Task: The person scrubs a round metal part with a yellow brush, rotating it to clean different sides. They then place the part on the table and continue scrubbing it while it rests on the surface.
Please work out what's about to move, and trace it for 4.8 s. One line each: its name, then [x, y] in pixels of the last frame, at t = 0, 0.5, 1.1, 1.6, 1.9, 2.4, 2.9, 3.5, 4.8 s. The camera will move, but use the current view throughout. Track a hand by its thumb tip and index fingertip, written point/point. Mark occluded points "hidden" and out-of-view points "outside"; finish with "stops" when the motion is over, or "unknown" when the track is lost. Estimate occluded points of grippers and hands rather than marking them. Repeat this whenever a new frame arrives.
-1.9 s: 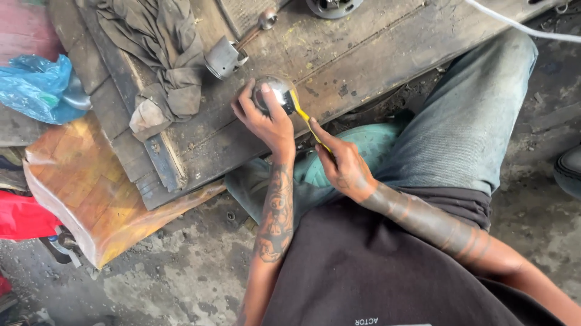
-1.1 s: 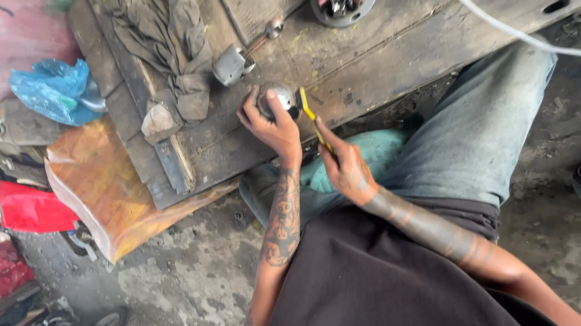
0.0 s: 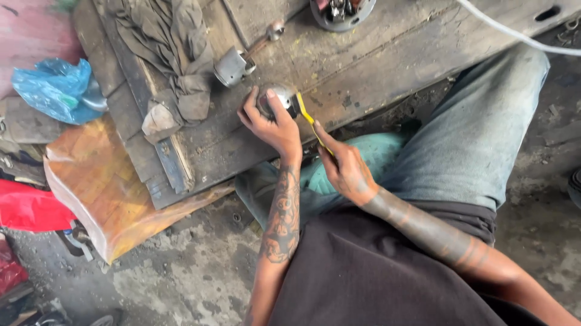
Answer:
yellow wire brush: [315, 129] [315, 124] [318, 128] [313, 113] [317, 120] [312, 113] [315, 123] [318, 120] [311, 130]
right hand: [324, 150]/[316, 127] [329, 157]/[322, 132] [335, 156]/[328, 132] [329, 150]/[322, 126] [331, 156]/[323, 133] [326, 153]/[318, 131] [325, 140]/[316, 115] [332, 153]/[325, 129] [321, 151]/[312, 125]

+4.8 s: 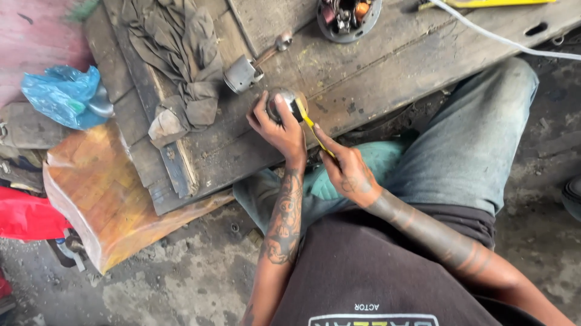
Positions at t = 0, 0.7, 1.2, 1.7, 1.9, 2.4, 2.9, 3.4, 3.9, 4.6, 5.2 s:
round shiny metal part: [285, 107] [288, 108] [282, 116] [282, 105] [280, 104] [283, 103] [284, 103] [276, 107] [269, 110] [275, 110] [280, 110]
yellow wire brush: [316, 134] [327, 141] [382, 112] [324, 92] [325, 88] [320, 104] [323, 97] [357, 53] [331, 81] [333, 84] [336, 79]
left hand: [277, 97]/[266, 93] [279, 99]/[272, 94] [266, 102]/[270, 98] [264, 85]/[271, 84] [263, 82]/[271, 85] [271, 76]/[276, 86] [267, 76]/[274, 86] [256, 87]/[265, 98] [250, 91]/[258, 103] [261, 87]/[268, 97] [267, 87]/[273, 97]
right hand: [326, 154]/[317, 128] [337, 158]/[328, 131] [386, 113]/[378, 116] [307, 101]/[330, 86] [307, 96]/[331, 83] [303, 118]/[326, 93] [300, 108]/[326, 92] [327, 72]/[354, 60] [302, 97]/[323, 91] [306, 100]/[327, 96] [310, 91]/[328, 87]

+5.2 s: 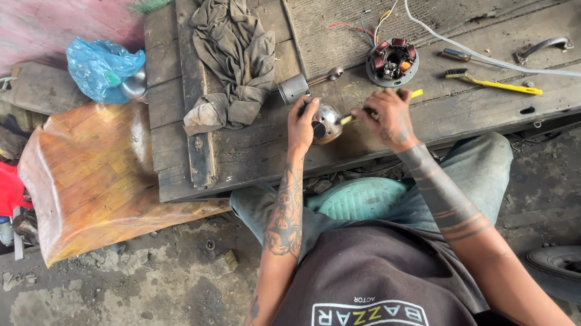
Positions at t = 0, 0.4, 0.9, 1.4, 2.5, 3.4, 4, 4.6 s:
round shiny metal part: [323, 122] [323, 122] [326, 121] [326, 121] [320, 122] [313, 124] [317, 124] [310, 127]
yellow wire brush: [377, 108] [368, 114] [367, 99] [365, 93] [361, 107] [363, 115] [363, 114] [350, 123]
left hand: [319, 100]/[320, 110] [318, 98]/[320, 110] [322, 98]/[323, 109] [326, 98]/[327, 108] [317, 101]/[318, 108] [313, 96]/[307, 96] [303, 104]/[308, 104] [295, 108]/[298, 102]
right hand: [353, 112]/[367, 113] [348, 115]/[361, 118] [339, 109]/[357, 108] [336, 106]/[349, 106] [339, 114]/[351, 114] [339, 122]/[352, 122] [341, 124]/[351, 124] [330, 132]/[339, 130]

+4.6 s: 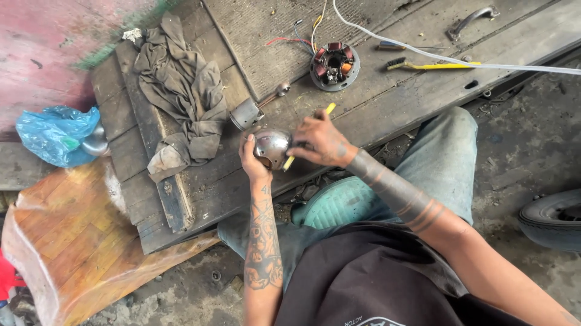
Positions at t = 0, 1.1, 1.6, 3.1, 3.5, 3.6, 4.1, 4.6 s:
round shiny metal part: [271, 149] [283, 141] [274, 146] [277, 153] [280, 151] [280, 150] [286, 148] [285, 150]
yellow wire brush: [308, 137] [320, 123] [316, 122] [358, 150] [343, 176] [336, 169] [323, 161] [327, 178]
left hand: [251, 134]/[254, 127] [261, 128]/[266, 134] [256, 128]/[262, 137] [268, 145]/[265, 137] [270, 138]/[261, 128] [280, 137]/[269, 129] [273, 145]/[278, 129] [272, 149]/[275, 130]
right hand: [290, 150]/[300, 145] [298, 140]/[312, 134] [295, 139]/[308, 133] [360, 132]/[353, 148] [338, 170]/[331, 156] [330, 162]/[321, 142] [312, 148]/[302, 128] [315, 164]/[306, 140]

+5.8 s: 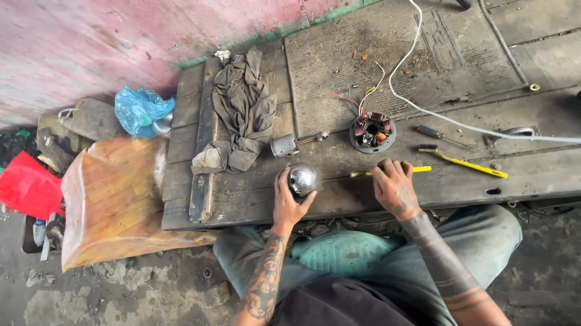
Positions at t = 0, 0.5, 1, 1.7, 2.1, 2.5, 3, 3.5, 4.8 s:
round shiny metal part: [302, 179] [302, 173] [302, 173] [302, 173] [302, 173] [302, 173] [302, 173] [302, 173] [294, 166]
yellow wire brush: [390, 171] [392, 173] [386, 152] [386, 152] [386, 152] [386, 152] [386, 152] [395, 179] [379, 178]
green plastic stool: [343, 252] [343, 252] [345, 250] [347, 310] [336, 282] stops
left hand: [314, 193]/[287, 169] [309, 192]/[284, 177] [318, 229]/[302, 229] [283, 268]/[280, 273] [289, 212]/[282, 205] [276, 182]/[275, 172] [291, 193]/[267, 172] [305, 202]/[273, 172] [299, 180]/[284, 148]
right hand: [376, 176]/[372, 170] [375, 178]/[375, 170] [381, 227]/[367, 215] [421, 279]/[423, 284] [364, 207]/[372, 200] [377, 176]/[392, 164] [386, 173]/[394, 151] [389, 185]/[396, 181] [359, 180]/[372, 179]

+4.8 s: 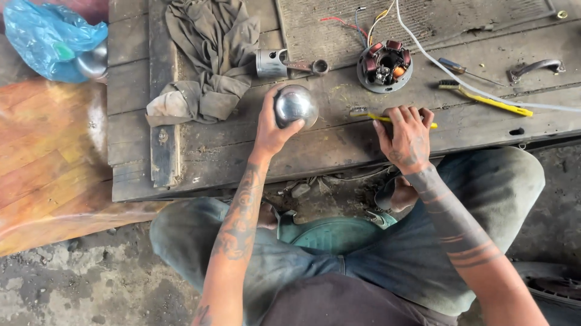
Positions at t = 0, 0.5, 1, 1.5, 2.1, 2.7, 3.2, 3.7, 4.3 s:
round shiny metal part: [295, 107] [297, 113] [292, 119] [295, 123] [289, 123] [285, 122] [282, 121] [289, 123] [285, 125]
yellow wire brush: [393, 119] [360, 114] [347, 96] [350, 95] [338, 107] [341, 98] [340, 103] [343, 102] [323, 121]
left hand: [307, 122]/[286, 82] [298, 121]/[283, 87] [284, 123]/[284, 93] [296, 128]/[291, 98] [283, 125]/[282, 96] [277, 121]/[284, 96] [275, 112]/[277, 95] [279, 114]/[285, 95] [290, 126]/[280, 99]
right hand: [373, 121]/[387, 119] [355, 111]/[353, 111] [340, 94]/[334, 89] [328, 110]/[328, 107] [319, 122]/[317, 119] [318, 119]/[314, 114] [317, 123]/[316, 118] [321, 121]/[318, 117] [312, 131]/[309, 126]

